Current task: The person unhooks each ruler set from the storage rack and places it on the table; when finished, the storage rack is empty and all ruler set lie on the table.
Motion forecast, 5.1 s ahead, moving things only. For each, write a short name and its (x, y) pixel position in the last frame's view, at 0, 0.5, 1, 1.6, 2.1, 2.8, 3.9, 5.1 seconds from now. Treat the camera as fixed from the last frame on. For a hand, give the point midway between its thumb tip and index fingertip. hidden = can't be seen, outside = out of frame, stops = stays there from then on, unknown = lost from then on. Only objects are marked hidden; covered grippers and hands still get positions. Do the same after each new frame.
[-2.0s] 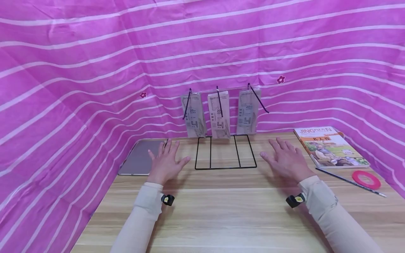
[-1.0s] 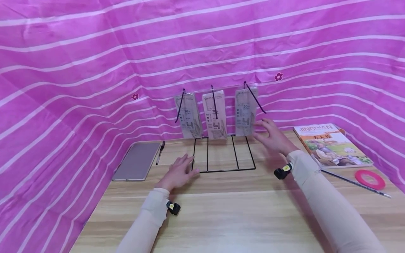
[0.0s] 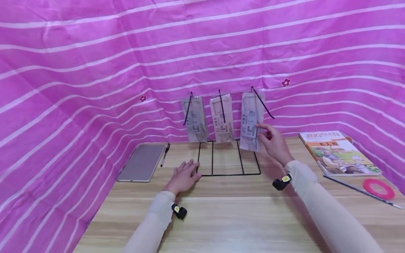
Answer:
clear ruler set packet with lilac-grey label: (252, 122) (263, 131) (273, 143) (284, 158) (301, 155) (298, 154) (287, 150) (287, 150)
right hand: (256, 130) (270, 137) (283, 150) (299, 168) (310, 153) (306, 155) (277, 145) (256, 126)

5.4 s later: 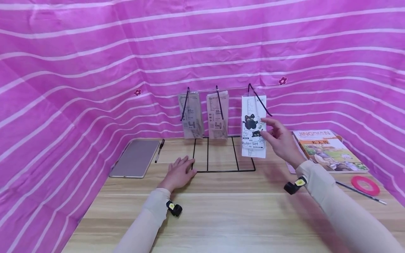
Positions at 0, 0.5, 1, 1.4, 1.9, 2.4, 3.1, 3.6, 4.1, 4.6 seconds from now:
white ruler set packet with black cat: (254, 127) (271, 145) (289, 159) (291, 155) (272, 155) (268, 154) stops
right hand: (260, 126) (280, 142) (300, 157) (296, 149) (274, 148) (271, 150) (260, 158) (235, 154) (223, 135) (219, 128)

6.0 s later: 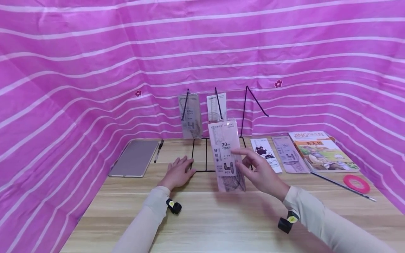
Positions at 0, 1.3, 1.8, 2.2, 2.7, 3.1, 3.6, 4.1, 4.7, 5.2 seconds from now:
clear ruler set packet with pink label: (227, 155) (284, 212) stops
red and white ruler set packet: (217, 110) (217, 110) (217, 110) (217, 110) (217, 110) (217, 110) (217, 110) (215, 115) (222, 139) (232, 165)
right hand: (233, 159) (285, 202) (284, 203) (280, 189) (261, 165) (230, 143) (219, 130) (220, 124) (229, 137) (243, 162)

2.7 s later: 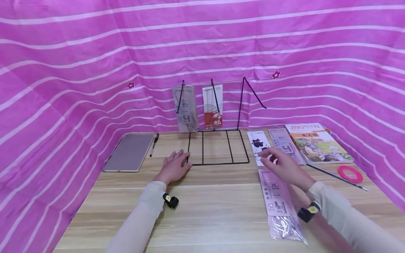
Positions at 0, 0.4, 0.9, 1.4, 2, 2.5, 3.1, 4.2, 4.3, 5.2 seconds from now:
red and white ruler set packet: (213, 108) (213, 108) (213, 108) (212, 109) (219, 133) (229, 160) (250, 201) (245, 201) stops
right hand: (258, 159) (227, 137) (215, 124) (217, 117) (226, 131) (240, 157) (251, 190) (251, 164) (248, 161) (242, 158)

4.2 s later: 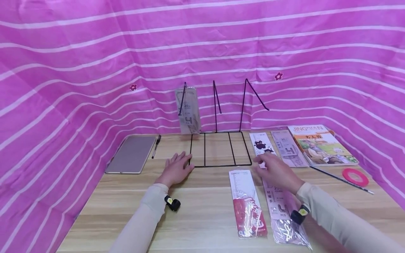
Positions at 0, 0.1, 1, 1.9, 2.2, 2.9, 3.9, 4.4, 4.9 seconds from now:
clear ruler set packet with lilac-grey label: (188, 110) (188, 110) (188, 110) (191, 114) (190, 119) (187, 151) (215, 211) stops
left hand: (190, 160) (190, 161) (184, 138) (187, 117) (183, 120) (177, 152) (208, 202) (206, 202) (198, 166)
right hand: (253, 166) (251, 163) (244, 159) stops

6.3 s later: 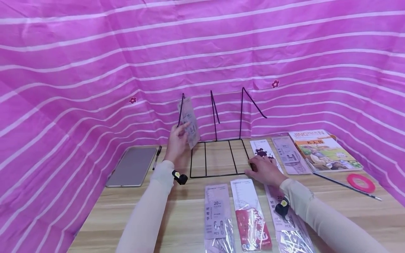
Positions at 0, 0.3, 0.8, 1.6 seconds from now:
clear ruler set packet with grey-green label: (189, 122) (192, 126) (191, 152) hidden
left hand: (187, 129) (185, 128) (180, 151) unknown

